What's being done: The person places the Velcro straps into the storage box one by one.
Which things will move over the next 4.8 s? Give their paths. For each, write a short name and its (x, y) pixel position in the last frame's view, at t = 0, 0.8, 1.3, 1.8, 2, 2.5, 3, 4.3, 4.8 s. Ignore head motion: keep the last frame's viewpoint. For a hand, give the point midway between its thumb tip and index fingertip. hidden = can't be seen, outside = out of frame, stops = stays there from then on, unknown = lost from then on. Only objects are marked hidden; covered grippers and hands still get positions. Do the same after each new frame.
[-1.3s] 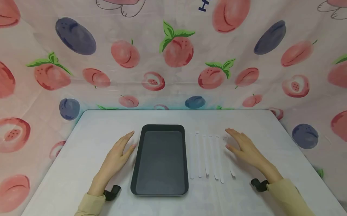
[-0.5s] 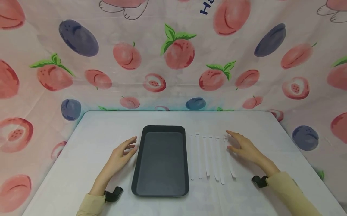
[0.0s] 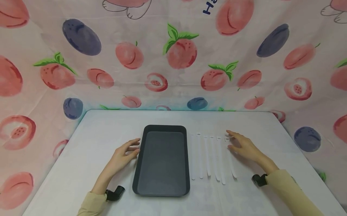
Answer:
right hand: (228, 139) (229, 137) (229, 137) (229, 136) (229, 136) (229, 136) (230, 137) (234, 138) (237, 136)

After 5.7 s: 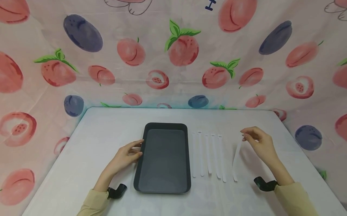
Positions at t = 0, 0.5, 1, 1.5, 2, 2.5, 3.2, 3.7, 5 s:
white Velcro strap: (236, 157) (238, 156) (238, 156) (239, 156) (239, 155) (240, 155) (225, 155) (211, 157) (172, 153)
right hand: (243, 133) (244, 132) (244, 131) (244, 132) (245, 131) (247, 129) (233, 127) (219, 128) (178, 121)

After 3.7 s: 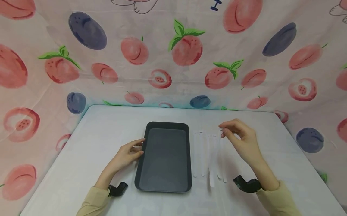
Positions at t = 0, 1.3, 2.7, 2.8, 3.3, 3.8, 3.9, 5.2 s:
white Velcro strap: (214, 157) (174, 152) (151, 150) (150, 150) (149, 153) stops
right hand: (222, 129) (180, 121) (157, 124) (156, 125) (154, 130) (154, 132) (154, 132) (162, 138)

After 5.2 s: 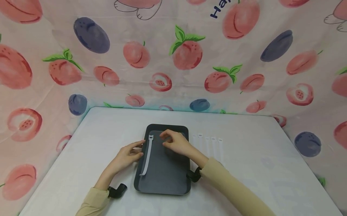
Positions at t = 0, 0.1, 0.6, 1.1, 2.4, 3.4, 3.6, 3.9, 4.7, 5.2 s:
right hand: (162, 140) (163, 140) (171, 142) (192, 144) (221, 145) (226, 139) (226, 139) (224, 138) (223, 137) (222, 137)

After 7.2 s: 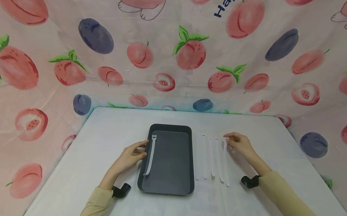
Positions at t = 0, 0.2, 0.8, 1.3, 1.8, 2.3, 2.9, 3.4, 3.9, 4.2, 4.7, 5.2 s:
white Velcro strap: (225, 162) (225, 162) (225, 162) (227, 161) (231, 162) (235, 161) (228, 160) (208, 157) (190, 154) (179, 153) (167, 153) (160, 152)
right hand: (227, 138) (227, 138) (230, 140) (236, 141) (242, 141) (246, 139) (237, 137) (217, 130) (198, 128) (187, 127) (173, 127) (167, 126)

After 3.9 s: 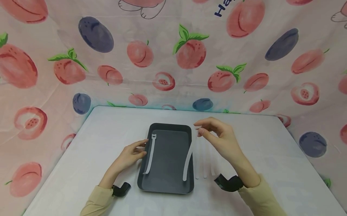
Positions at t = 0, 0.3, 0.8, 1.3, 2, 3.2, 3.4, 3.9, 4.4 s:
white Velcro strap: (190, 153) (179, 152) (167, 153) (160, 151) (159, 154) (157, 159) stops
right hand: (198, 128) (187, 127) (173, 126) (167, 125) (165, 128) (162, 135) (162, 134) (164, 133) (168, 131)

